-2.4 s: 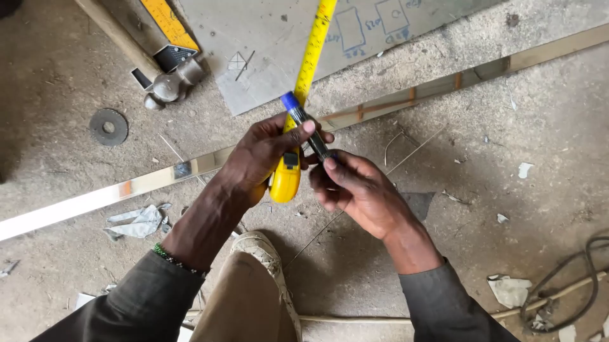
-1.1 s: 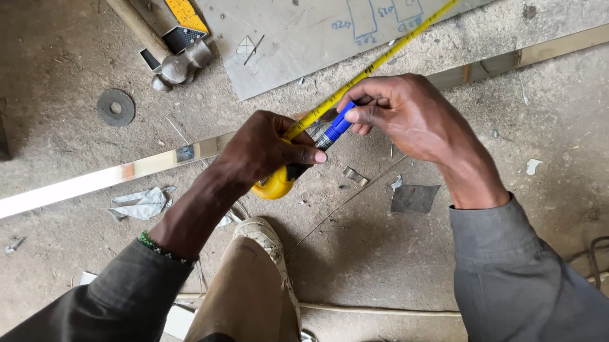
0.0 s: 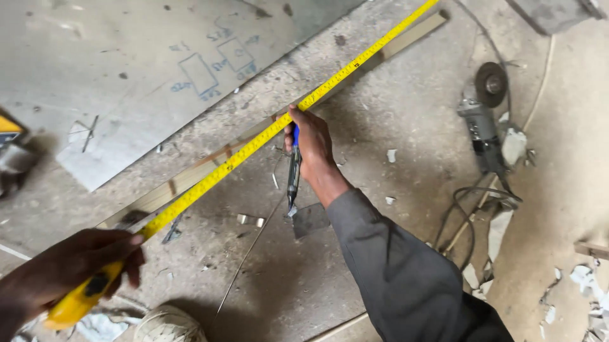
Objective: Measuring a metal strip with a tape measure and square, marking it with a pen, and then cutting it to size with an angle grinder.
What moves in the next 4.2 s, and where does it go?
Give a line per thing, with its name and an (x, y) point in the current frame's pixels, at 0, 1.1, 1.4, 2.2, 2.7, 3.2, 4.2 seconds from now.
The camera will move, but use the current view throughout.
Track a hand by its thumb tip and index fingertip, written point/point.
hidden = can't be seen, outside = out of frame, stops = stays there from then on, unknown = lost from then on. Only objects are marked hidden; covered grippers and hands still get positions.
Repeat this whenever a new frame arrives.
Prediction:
yellow tape measure: (80, 298) (76, 276) (81, 277) (89, 273) (94, 271) (92, 271) (165, 262)
marker pen: (294, 171) (311, 151) (317, 166) (210, 133) (196, 148) (189, 152) (183, 223)
blue marker cap: (296, 136) (312, 122) (319, 135) (232, 113) (214, 131) (207, 135) (192, 249)
left hand: (139, 241)/(138, 274) (128, 219)/(137, 246) (127, 212)/(115, 254) (119, 217)/(106, 250) (120, 221)/(108, 250) (120, 218)/(107, 248) (162, 218)/(184, 231)
right hand: (290, 108)/(285, 119) (308, 98)/(303, 103) (318, 154)/(304, 122) (187, 154)/(191, 142) (170, 167)/(173, 162) (167, 172)/(170, 165) (158, 194)/(149, 190)

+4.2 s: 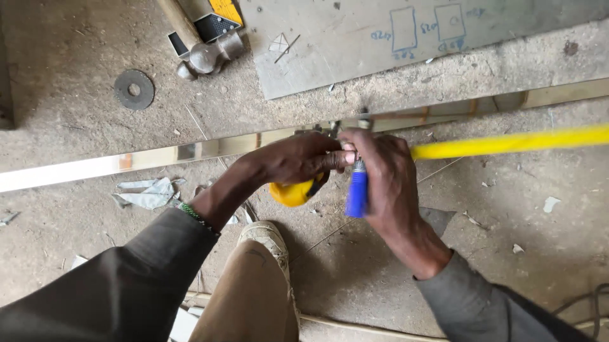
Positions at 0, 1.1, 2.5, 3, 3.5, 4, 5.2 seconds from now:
yellow tape measure: (295, 189) (326, 181) stops
marker pen: (360, 166) (377, 108) (422, 119) (443, 111) (397, 131) (403, 132) (405, 128)
blue marker cap: (357, 194) (360, 131) (399, 147) (420, 132) (421, 145) (431, 147) (393, 160)
yellow and black try square: (223, 16) (227, 16) (340, 99) (341, 93) (339, 99) (340, 97) (330, 105)
long shiny metal strip: (304, 134) (304, 134) (304, 134) (304, 134) (304, 134) (304, 134) (315, 141)
left hand: (347, 152)/(337, 172) (197, 29)/outside (326, 163)/(337, 144) (323, 161)/(344, 127) (317, 162)/(341, 131) (318, 160)/(339, 132) (291, 159)/(332, 136)
right hand: (354, 129)/(348, 121) (376, 124)/(368, 101) (407, 122)/(412, 116) (427, 111)/(435, 102) (378, 125)/(376, 111) (384, 127)/(380, 113) (383, 141)/(394, 124)

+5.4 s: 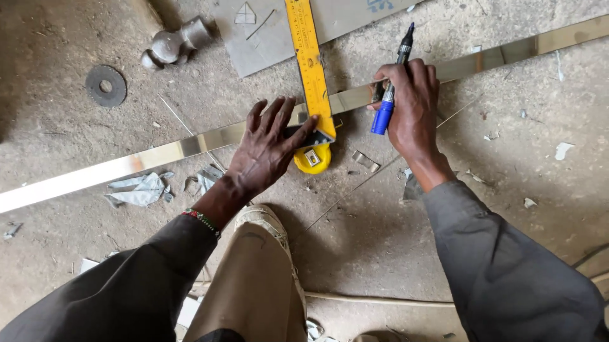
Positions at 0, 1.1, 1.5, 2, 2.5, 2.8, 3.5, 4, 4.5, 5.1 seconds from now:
marker pen: (394, 80) (411, 98) (380, 106) (399, 110) (406, 80) (400, 81) (433, 56) (383, 69) (375, 78) (387, 49)
blue marker cap: (383, 118) (444, 107) (403, 115) (413, 126) (408, 112) (401, 115) (467, 63) (409, 73) (396, 84) (394, 73)
yellow and black try square: (313, 84) (327, 85) (325, 85) (325, 85) (305, 102) (308, 103) (315, 66) (318, 64) (317, 66) (282, 69)
long shiny metal strip: (303, 112) (309, 110) (309, 110) (309, 110) (315, 120) (315, 116) (303, 89) stops
left hand: (284, 140)/(315, 112) (311, 140)/(330, 111) (304, 148)/(330, 109) (307, 142)/(328, 111) (264, 148)/(280, 133) (255, 153)/(289, 119) (312, 125)/(322, 86) (312, 124)/(325, 85) (311, 124)/(323, 85) (257, 112)/(275, 95)
right hand: (368, 99)/(381, 74) (390, 97)/(393, 85) (363, 103)/(364, 87) (384, 106)/(385, 82) (383, 107)/(396, 85) (379, 97)/(391, 81) (413, 53)/(403, 41) (367, 73)/(364, 60) (358, 80)/(357, 66) (371, 71)/(376, 54)

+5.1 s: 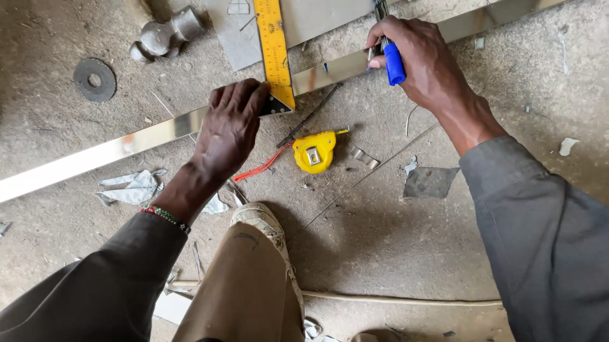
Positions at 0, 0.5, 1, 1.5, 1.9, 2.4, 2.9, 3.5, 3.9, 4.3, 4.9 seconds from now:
marker pen: (386, 38) (392, 55) (424, 39) (415, 38) (377, 64) (416, 50) (414, 53) (414, 48) (332, 62) (279, 48) (306, 71)
blue marker cap: (394, 64) (392, 87) (426, 59) (448, 43) (403, 68) (428, 70) (410, 91) (383, 101) (344, 118) (316, 90) (364, 22)
yellow and black try square: (275, 59) (306, 71) (315, 64) (314, 59) (314, 59) (307, 59) (262, 91) (235, 70) (236, 14) stops
long shiny metal strip: (300, 84) (302, 97) (300, 86) (300, 86) (300, 86) (300, 86) (301, 102) (295, 85) stops
left hand: (250, 105)/(268, 86) (277, 130)/(296, 97) (307, 120)/(313, 90) (312, 117)/(316, 85) (313, 118)/(316, 86) (308, 121)/(307, 87) (234, 132)/(241, 121) (206, 121)/(218, 111) (315, 66)/(311, 59) (292, 49)/(298, 64) (291, 90)/(286, 82)
right hand: (370, 61)/(375, 43) (368, 81)/(381, 57) (401, 36)/(404, 19) (396, 37)/(395, 26) (362, 68)/(360, 56) (394, 46)/(390, 27) (389, 75)/(399, 56) (391, 112)/(380, 70) (340, 107)/(331, 67) (302, 102)/(320, 83) (340, 23)/(335, 2)

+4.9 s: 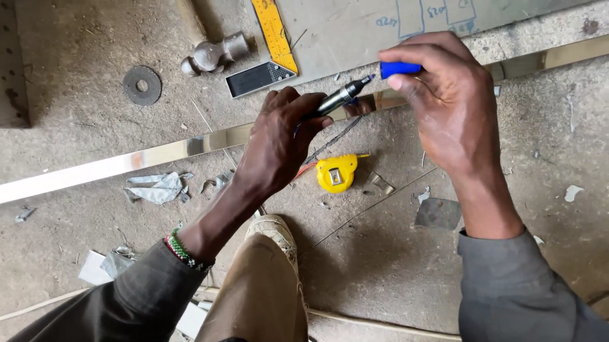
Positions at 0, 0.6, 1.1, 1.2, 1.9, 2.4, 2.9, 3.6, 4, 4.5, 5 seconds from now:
marker pen: (335, 101) (337, 94) (271, 35) (253, 39) stops
blue marker cap: (401, 68) (369, 95) (290, 9) (277, 2) (277, 2) (277, 2) hidden hidden hidden hidden hidden
long shiny metal strip: (319, 114) (319, 114) (319, 114) (319, 114) (319, 114) (319, 114) (319, 114) (324, 119) (348, 140) stops
grey angle grinder: hidden hidden hidden outside outside (471, 212) (521, 190) outside (529, 220) (518, 203) (505, 198)
left hand: (332, 119)/(325, 111) (317, 94)/(328, 89) (301, 76)/(290, 42) (313, 92)/(316, 66) (580, 248)/(543, 234) (505, 265)/(477, 222) (438, 288)/(456, 211) (293, 140)/(297, 127) (324, 145)/(347, 126) stops
right hand: (390, 72)/(385, 54) (371, 96)/(362, 94) outside/(604, 143) outside (575, 260)/(595, 246) (512, 193)/(439, 176) (560, 168)/(510, 159) outside/(578, 237) (504, 188)/(488, 178) (479, 165)/(477, 164) (469, 162)/(467, 160)

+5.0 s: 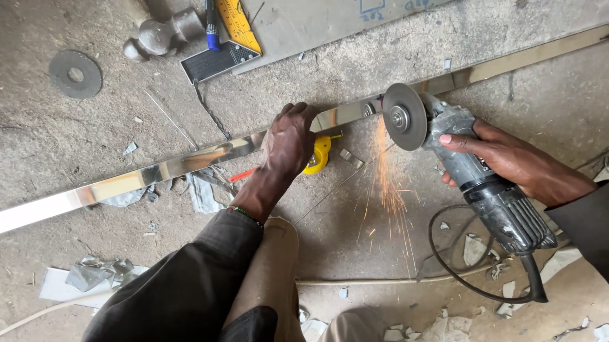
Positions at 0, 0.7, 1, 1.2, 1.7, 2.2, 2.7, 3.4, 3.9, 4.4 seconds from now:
grey angle grinder: (473, 169) (468, 159) (465, 151) (464, 156) (465, 162) (473, 166) (465, 162) (461, 156) (471, 174) (491, 192)
left hand: (302, 125)/(324, 108) (302, 125)/(330, 103) (306, 126)/(329, 106) (306, 126)/(330, 104) (310, 126)/(327, 107) (304, 130)/(328, 106) (304, 129)/(321, 110) (302, 128)/(318, 115) (299, 138)/(314, 108) (287, 135)/(302, 120)
right hand: (444, 140)/(439, 137) (441, 128)/(433, 126) (438, 122)/(428, 122) (437, 127)/(428, 121) (439, 132)/(419, 113) (441, 134)/(438, 133) (434, 131)/(431, 125) (431, 124)/(432, 111) (444, 138)/(435, 124) (467, 160)/(466, 124)

